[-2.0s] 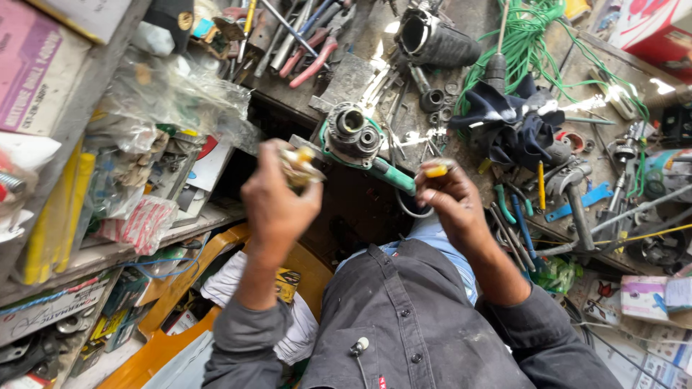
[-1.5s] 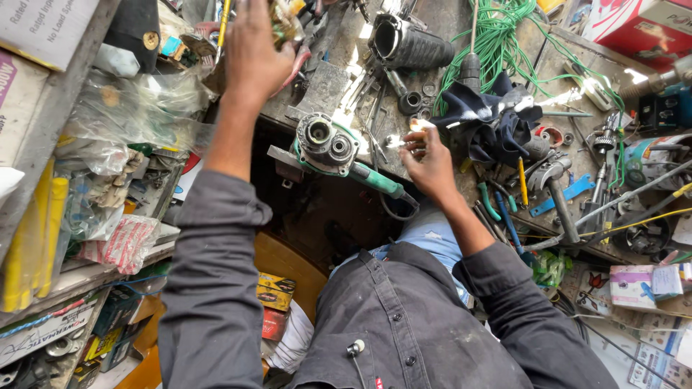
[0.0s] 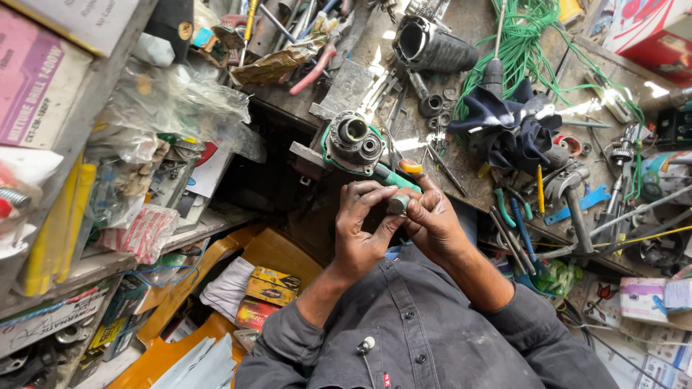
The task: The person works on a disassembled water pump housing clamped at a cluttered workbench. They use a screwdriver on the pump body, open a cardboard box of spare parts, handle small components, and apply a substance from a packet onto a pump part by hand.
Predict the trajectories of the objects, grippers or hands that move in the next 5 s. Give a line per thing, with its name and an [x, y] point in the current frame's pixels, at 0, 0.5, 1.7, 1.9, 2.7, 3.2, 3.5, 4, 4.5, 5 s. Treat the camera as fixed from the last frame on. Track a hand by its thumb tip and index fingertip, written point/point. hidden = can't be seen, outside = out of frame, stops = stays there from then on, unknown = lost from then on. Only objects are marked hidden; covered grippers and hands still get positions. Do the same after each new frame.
small cylindrical metal piston: [398, 204] [378, 193] [391, 204] [393, 204] [399, 209] [399, 207] [400, 204] [399, 208] [396, 197] [397, 190]
left hand: [404, 214]/[392, 188] [380, 202]/[377, 183] [386, 214]/[390, 194] [388, 215]/[390, 195] [392, 221]/[394, 207] [393, 208]/[398, 198] [395, 203]/[402, 199] [393, 203]/[402, 208] [382, 194]/[391, 192] [394, 204]/[386, 192]
right hand: [414, 205]/[405, 164] [439, 194]/[406, 166] [448, 240]/[404, 186] [445, 249]/[401, 202] [454, 247]/[410, 198] [461, 240]/[411, 189] [448, 244]/[408, 188] [428, 276]/[402, 212] [462, 246]/[424, 186] [482, 202]/[404, 192]

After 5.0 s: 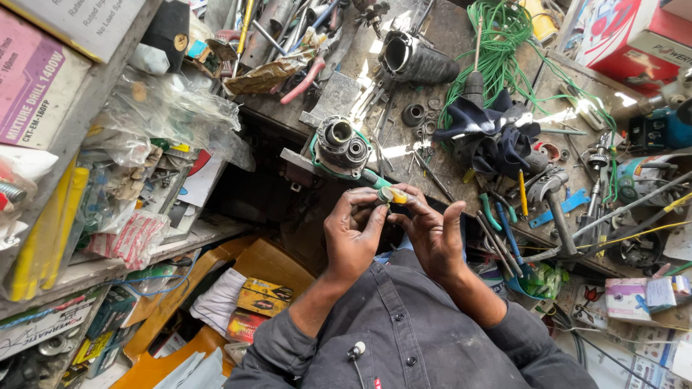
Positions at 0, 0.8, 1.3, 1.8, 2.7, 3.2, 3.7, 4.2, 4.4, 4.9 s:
small cylindrical metal piston: [385, 194] [361, 182] [329, 124] [331, 125] [335, 127] [334, 129] [335, 112] stops
left hand: [382, 208]/[375, 197] [359, 195]/[352, 181] [336, 136]/[344, 115] [321, 129]/[326, 122] [340, 126]/[340, 120] [341, 127]/[337, 117] [338, 104]/[333, 97] [328, 121]/[332, 107] stops
right hand: [465, 204]/[392, 197] [478, 194]/[409, 185] [475, 203]/[421, 183] [471, 197]/[422, 177] [466, 188]/[426, 169] [425, 164]/[373, 125] [394, 153]/[362, 99] [347, 185]/[347, 116] [362, 190]/[357, 128] [344, 174]/[362, 113]

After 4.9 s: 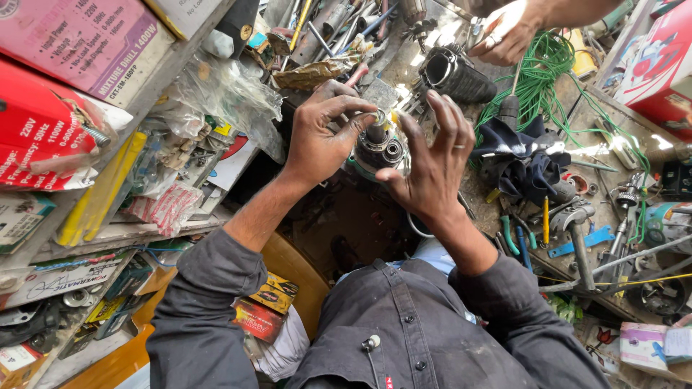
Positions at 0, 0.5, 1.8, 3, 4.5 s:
left hand: [371, 118]/[374, 106] [355, 112]/[353, 108] [356, 158]/[348, 140] [330, 177]/[325, 162] [340, 194]/[336, 182]
right hand: [378, 174]/[402, 120] [420, 115]/[371, 102] [400, 202]/[373, 126] [388, 184]/[405, 111] [388, 208]/[406, 143]

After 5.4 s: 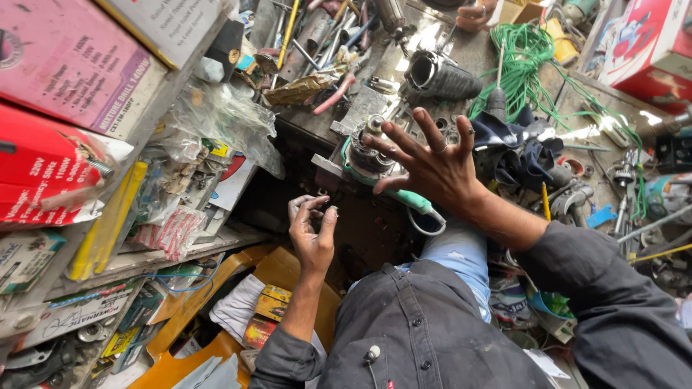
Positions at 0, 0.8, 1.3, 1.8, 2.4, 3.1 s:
left hand: [333, 209]/[329, 198] [343, 206]/[339, 195] [339, 206]/[340, 195] [338, 207]/[343, 196] [344, 212]/[346, 202] [425, 228]/[425, 205]
right hand: [375, 190]/[368, 133] [351, 207]/[378, 135] [411, 168]/[388, 134] [387, 170]/[390, 113] [432, 190]/[417, 155] [556, 161]/[560, 156]

